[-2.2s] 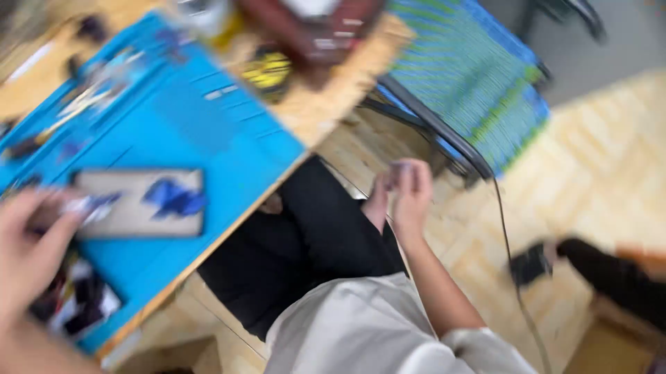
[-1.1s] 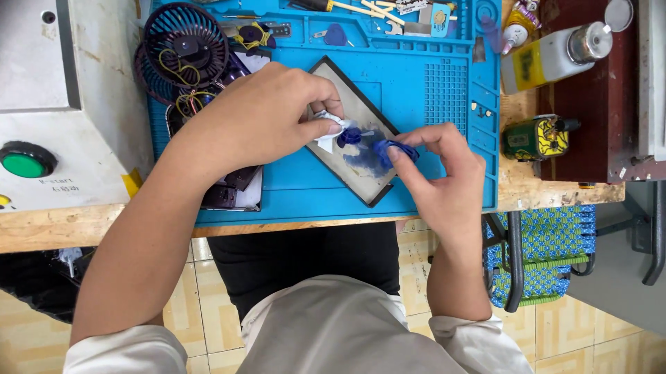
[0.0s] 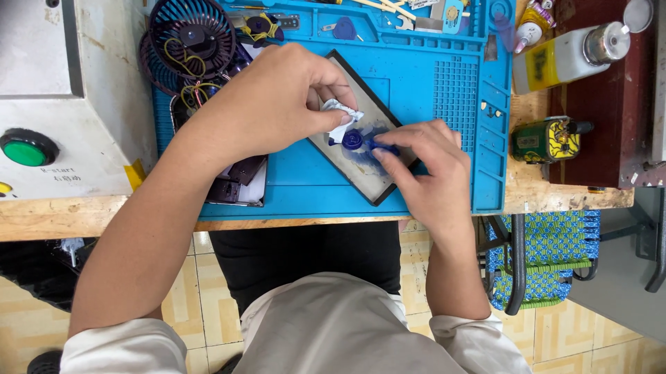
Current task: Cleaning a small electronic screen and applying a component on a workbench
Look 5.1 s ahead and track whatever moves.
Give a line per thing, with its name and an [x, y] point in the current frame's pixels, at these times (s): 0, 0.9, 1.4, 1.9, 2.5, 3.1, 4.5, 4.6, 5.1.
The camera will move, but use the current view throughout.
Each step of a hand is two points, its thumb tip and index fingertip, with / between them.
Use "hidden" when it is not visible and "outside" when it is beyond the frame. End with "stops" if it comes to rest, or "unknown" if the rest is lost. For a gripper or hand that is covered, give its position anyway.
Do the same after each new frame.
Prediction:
blue-soaked crumpled wipe: [381, 146] [402, 157] [396, 142] [372, 134] [373, 138] [368, 142] [135, 259] [41, 293] [76, 258]
white wipe with blue stains: [339, 117] [385, 139] [367, 130] [347, 130] [354, 106] [344, 136] outside outside [225, 321]
small round purple plastic part: [353, 139] [400, 157] [384, 143] [369, 139] [350, 133] stops
left hand: [342, 117]/[354, 114] [384, 142]/[401, 132] [366, 134]/[371, 131] [349, 130]/[355, 130] [361, 116]/[364, 108] [343, 145]/[344, 128] outside/[211, 341] outside/[162, 351] [190, 350]/[188, 344]
right hand: [375, 148]/[377, 142] [415, 156]/[421, 142] [402, 144]/[406, 131] [376, 136]/[373, 133] [370, 135]/[375, 132] [367, 138]/[371, 137] [143, 244]/[140, 228] [104, 252]/[100, 232] [251, 341]/[247, 304]

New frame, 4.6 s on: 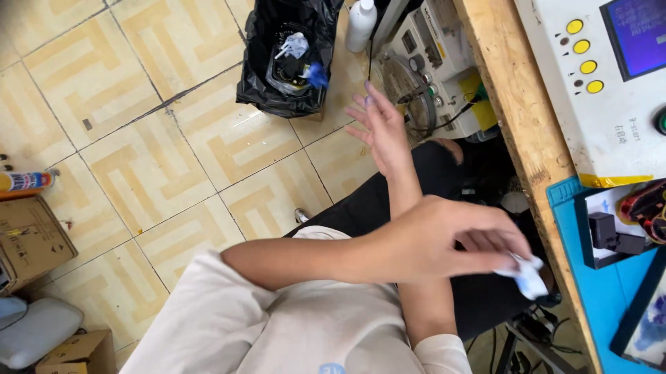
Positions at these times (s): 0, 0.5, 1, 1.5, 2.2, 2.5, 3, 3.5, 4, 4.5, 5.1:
blue-soaked crumpled wipe: [315, 76] [383, 97] [383, 97] [383, 97] hidden hidden hidden hidden hidden hidden hidden
white wipe with blue stains: [526, 276] [501, 267] outside outside outside outside outside outside outside [649, 293] [640, 292]
small round purple plastic part: outside outside outside [635, 267] [657, 293] [659, 294] [660, 293] [664, 295] [646, 284] [643, 281] [638, 282]
left hand: [513, 273]/[533, 254] [490, 261]/[498, 257] [650, 280]/outside [609, 270]/[640, 260] [631, 283]/[657, 282] [632, 284]/[656, 281] [634, 281]/[657, 278] [637, 284]/[660, 280] [619, 277]/[646, 279] [633, 268]/[628, 270] [633, 271]/[622, 271]
right hand: [370, 107]/[369, 91] [482, 292]/[488, 268] [662, 307]/outside outside/[664, 306] outside outside outside outside outside [654, 297]/[644, 295] [644, 305]/[640, 301]

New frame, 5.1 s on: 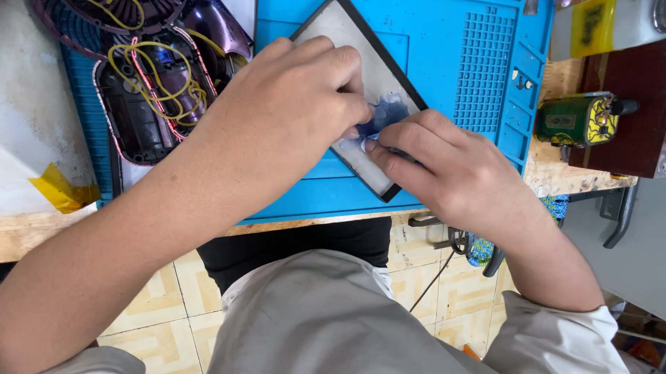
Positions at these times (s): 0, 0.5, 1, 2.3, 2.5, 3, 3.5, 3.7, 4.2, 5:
white wipe with blue stains: [370, 142] [373, 137] [368, 137] [375, 139] [375, 140] [379, 144] [383, 133] [369, 131] [395, 115] [376, 131]
right hand: [385, 154]/[381, 151] [392, 151]/[383, 148] [390, 156]/[374, 143] [387, 154]/[377, 142] [395, 149]/[383, 142] [388, 145]/[377, 150] [403, 133]/[383, 141] [389, 141]/[375, 141] [402, 119]/[395, 120] [383, 133]/[373, 140]

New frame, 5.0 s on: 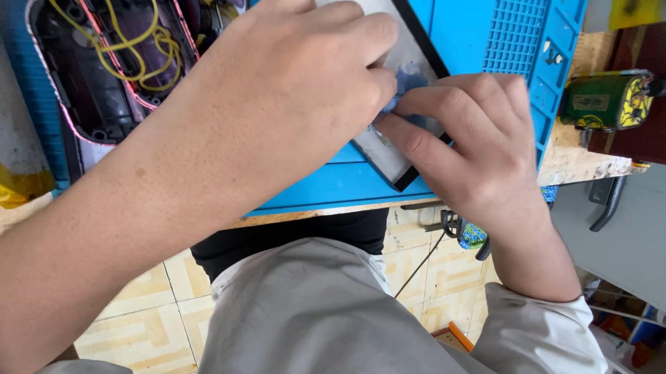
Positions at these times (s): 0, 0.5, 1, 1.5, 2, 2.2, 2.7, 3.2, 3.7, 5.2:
white wipe with blue stains: [389, 106] [397, 112] [391, 109] [402, 115] [412, 133] [518, 116] outside outside outside [374, 89]
small round purple plastic part: hidden hidden hidden hidden hidden [366, 94] [354, 93] [354, 83] [354, 83] [350, 89]
left hand: [347, 83]/[341, 103] [366, 118]/[349, 96] [382, 94]/[364, 83] [388, 91]/[364, 83] [393, 86]/[353, 86] [377, 79]/[351, 73] [344, 134]/[342, 36] [331, 108]/[356, 39] [341, 114]/[363, 29] [349, 105]/[329, 72]
right hand: [398, 109]/[385, 117] [409, 109]/[404, 106] [401, 113]/[395, 106] [409, 119]/[405, 112] [420, 131]/[421, 123] [521, 122]/[545, 110] outside outside outside [382, 81]/[385, 93]

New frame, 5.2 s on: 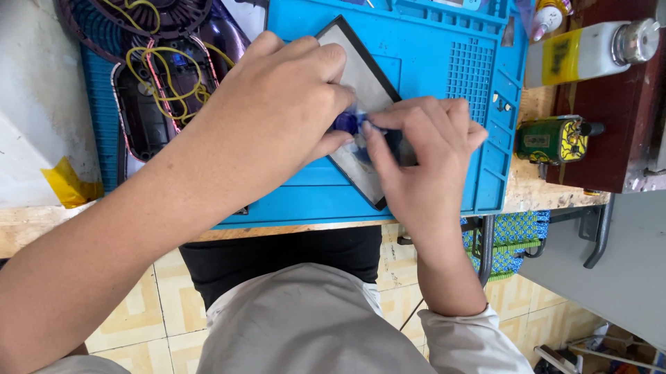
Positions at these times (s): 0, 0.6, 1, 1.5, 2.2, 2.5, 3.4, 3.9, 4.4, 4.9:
white wipe with blue stains: [364, 124] [363, 121] [364, 118] [384, 121] [374, 126] [361, 134] [372, 128] [359, 134] [371, 121] [371, 123]
left hand: [346, 136]/[331, 111] [343, 136]/[332, 109] [341, 136]/[332, 110] [345, 136]/[335, 107] [345, 135]/[339, 107] [347, 122]/[335, 114] [344, 136]/[341, 109] [342, 136]/[337, 115] [341, 143]/[345, 111] [339, 139]/[349, 102]
right hand: [370, 118]/[373, 127] [367, 120]/[369, 129] [370, 116]/[371, 126] [390, 123]/[393, 129] [391, 142]/[378, 137] [382, 151]/[363, 145] [381, 156]/[369, 147] [375, 143]/[359, 141] [385, 139]/[369, 130] [376, 157]/[369, 147]

